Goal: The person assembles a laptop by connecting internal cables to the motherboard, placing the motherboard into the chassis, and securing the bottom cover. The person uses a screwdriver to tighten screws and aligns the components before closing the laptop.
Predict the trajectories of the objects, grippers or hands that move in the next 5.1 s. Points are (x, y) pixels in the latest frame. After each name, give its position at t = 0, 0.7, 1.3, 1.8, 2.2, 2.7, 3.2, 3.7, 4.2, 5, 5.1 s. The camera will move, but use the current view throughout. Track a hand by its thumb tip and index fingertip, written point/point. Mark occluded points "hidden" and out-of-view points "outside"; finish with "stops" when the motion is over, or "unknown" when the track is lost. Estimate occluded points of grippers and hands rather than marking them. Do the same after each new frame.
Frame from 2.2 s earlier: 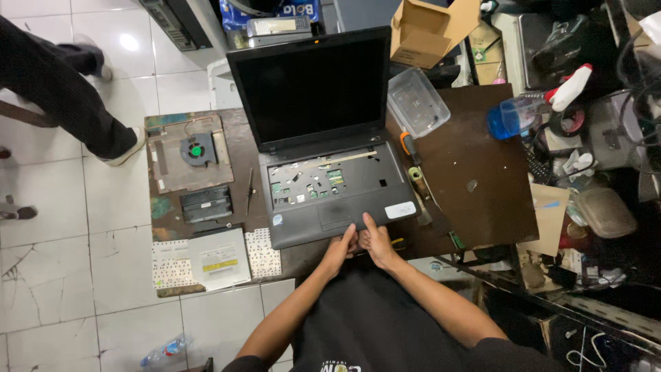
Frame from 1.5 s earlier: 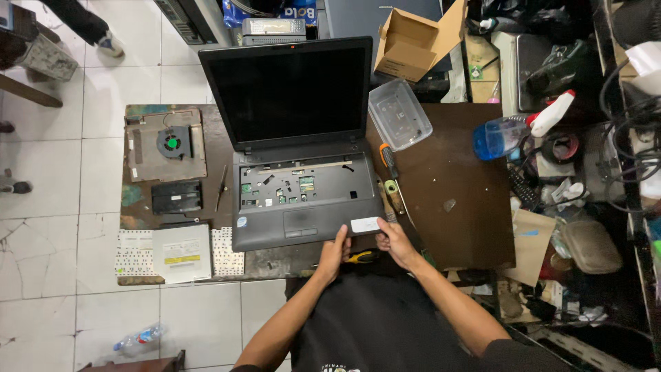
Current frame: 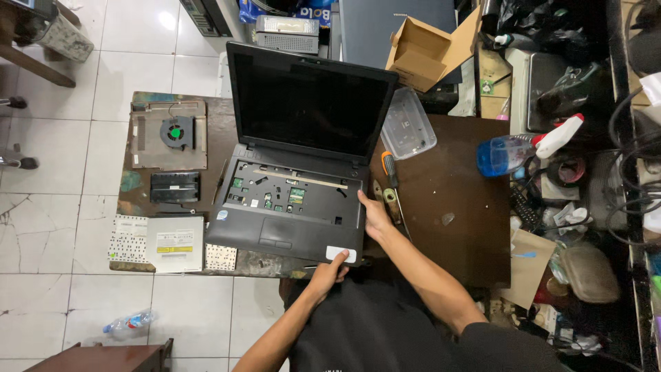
black laptop without keyboard: (302, 165) (300, 168) (302, 158) (308, 156) (329, 155) (316, 159) (316, 163) (310, 164) (308, 165) (306, 167) (302, 163)
left hand: (349, 257)/(348, 269) (326, 278)/(333, 280) (187, 215)/(201, 210) (242, 214)/(228, 204) (275, 223)/(273, 213) (282, 231)/(288, 222) (285, 231)/(289, 222) (262, 242)/(249, 232) (261, 240)/(242, 231) (236, 216)/(239, 213) (237, 210)/(250, 215)
right hand: (354, 192)/(349, 202) (362, 178)/(359, 183) (362, 177)/(358, 190) (370, 177)/(370, 182) (367, 204)/(393, 169) (319, 214)/(366, 166) (322, 225)/(365, 171) (384, 209)/(384, 175) (380, 205)/(380, 177) (358, 196)/(375, 190) (358, 193)/(371, 181)

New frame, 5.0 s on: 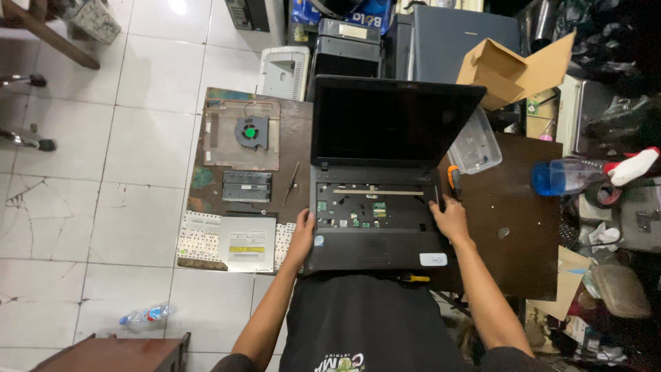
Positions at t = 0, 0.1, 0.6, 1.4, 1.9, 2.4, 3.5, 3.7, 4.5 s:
left hand: (313, 218)/(309, 214) (316, 212)/(321, 217) (318, 193)/(325, 200) (311, 181)/(320, 188) (313, 171)/(320, 185) (320, 172)/(318, 187) (319, 164)/(314, 179) (319, 165)/(313, 181) (329, 181)/(323, 169)
right hand: (429, 206)/(441, 200) (431, 203)/(443, 192) (323, 202)/(312, 185) (328, 191)/(315, 175) (329, 192)/(317, 179) (435, 173)/(443, 170) (436, 170)/(438, 171) (436, 163)/(439, 163) (418, 176)/(425, 169)

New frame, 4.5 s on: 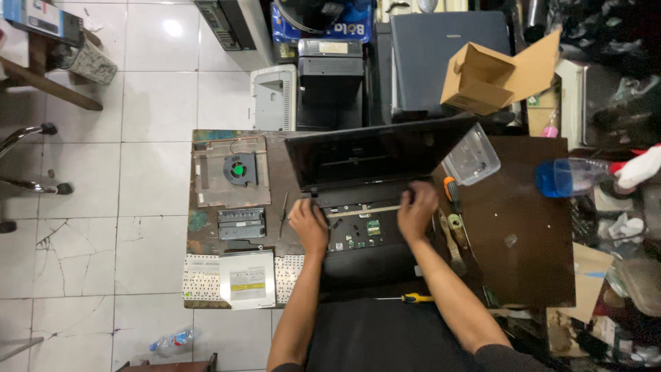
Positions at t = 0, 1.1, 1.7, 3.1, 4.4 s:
black laptop without keyboard: (369, 198) (371, 197) (365, 199) (462, 242) (458, 233)
left hand: (316, 213)/(309, 203) (321, 216)/(307, 197) (310, 203)/(295, 193) (311, 280)/(302, 263) (330, 278)/(303, 245)
right hand: (407, 198)/(413, 190) (334, 213)/(326, 198) (366, 203)/(375, 186) (586, 251)/(558, 228) (597, 263)/(555, 223)

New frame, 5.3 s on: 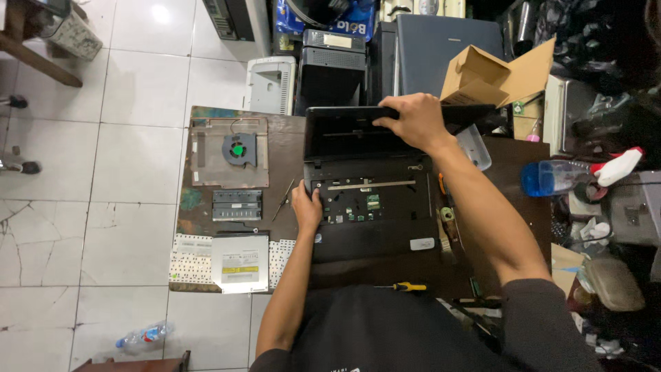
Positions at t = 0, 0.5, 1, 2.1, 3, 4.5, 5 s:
black laptop without keyboard: (372, 178) (370, 192) (366, 188) stops
yellow-handled screwdriver: (405, 286) (405, 286) (405, 286) (400, 288) (427, 233) hidden hidden
left hand: (318, 195)/(304, 184) (312, 205)/(296, 191) (318, 209)/(297, 193) (341, 252)/(354, 251) (447, 256)/(440, 234) (404, 235)/(400, 221) (405, 235)/(401, 222)
right hand: (379, 126)/(385, 115) (371, 144)/(375, 135) (372, 136)/(375, 120) (417, 292)/(414, 286) (429, 248)/(435, 233) (418, 233)/(417, 219) (405, 238)/(409, 222)

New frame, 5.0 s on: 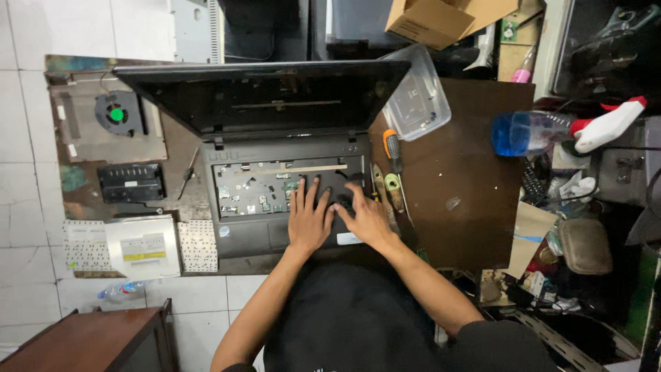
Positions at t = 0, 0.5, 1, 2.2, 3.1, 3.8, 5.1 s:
left hand: (335, 211)/(331, 195) (333, 214)/(331, 199) (331, 223)/(332, 209) (150, 267)/(110, 263) (139, 255)/(91, 252) (248, 260)/(242, 233) (269, 249)/(261, 222)
right hand: (338, 213)/(346, 192) (346, 212)/(351, 191) (337, 218)/(343, 199) (301, 228)/(312, 213) (291, 230)/(306, 210) (294, 245)/(303, 217) (295, 246)/(302, 220)

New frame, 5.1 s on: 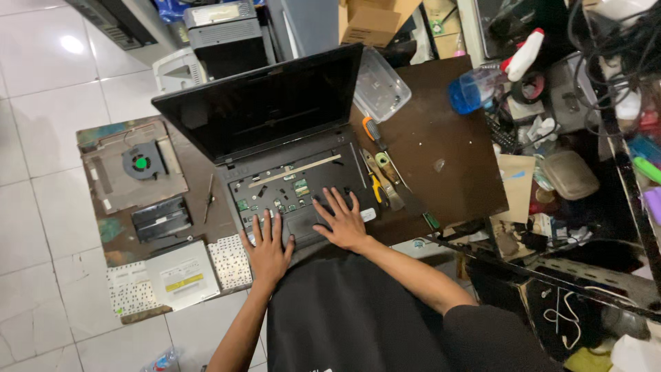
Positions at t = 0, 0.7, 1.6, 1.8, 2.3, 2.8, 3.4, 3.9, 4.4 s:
left hand: (293, 243)/(280, 220) (293, 244)/(282, 220) (321, 220)/(315, 204) (343, 218)/(343, 209) (420, 177)/(435, 191) (404, 192)/(427, 235) (386, 237)/(391, 243) (257, 224)/(255, 215) (264, 231)/(264, 217)
right hand: (315, 234)/(314, 208) (315, 234)/(313, 209) (392, 109)/(393, 107) (395, 111)/(399, 112) (387, 115)/(399, 110) (375, 101)/(377, 99) (319, 162)/(319, 156) (272, 188)/(270, 185) (262, 186)/(260, 182)

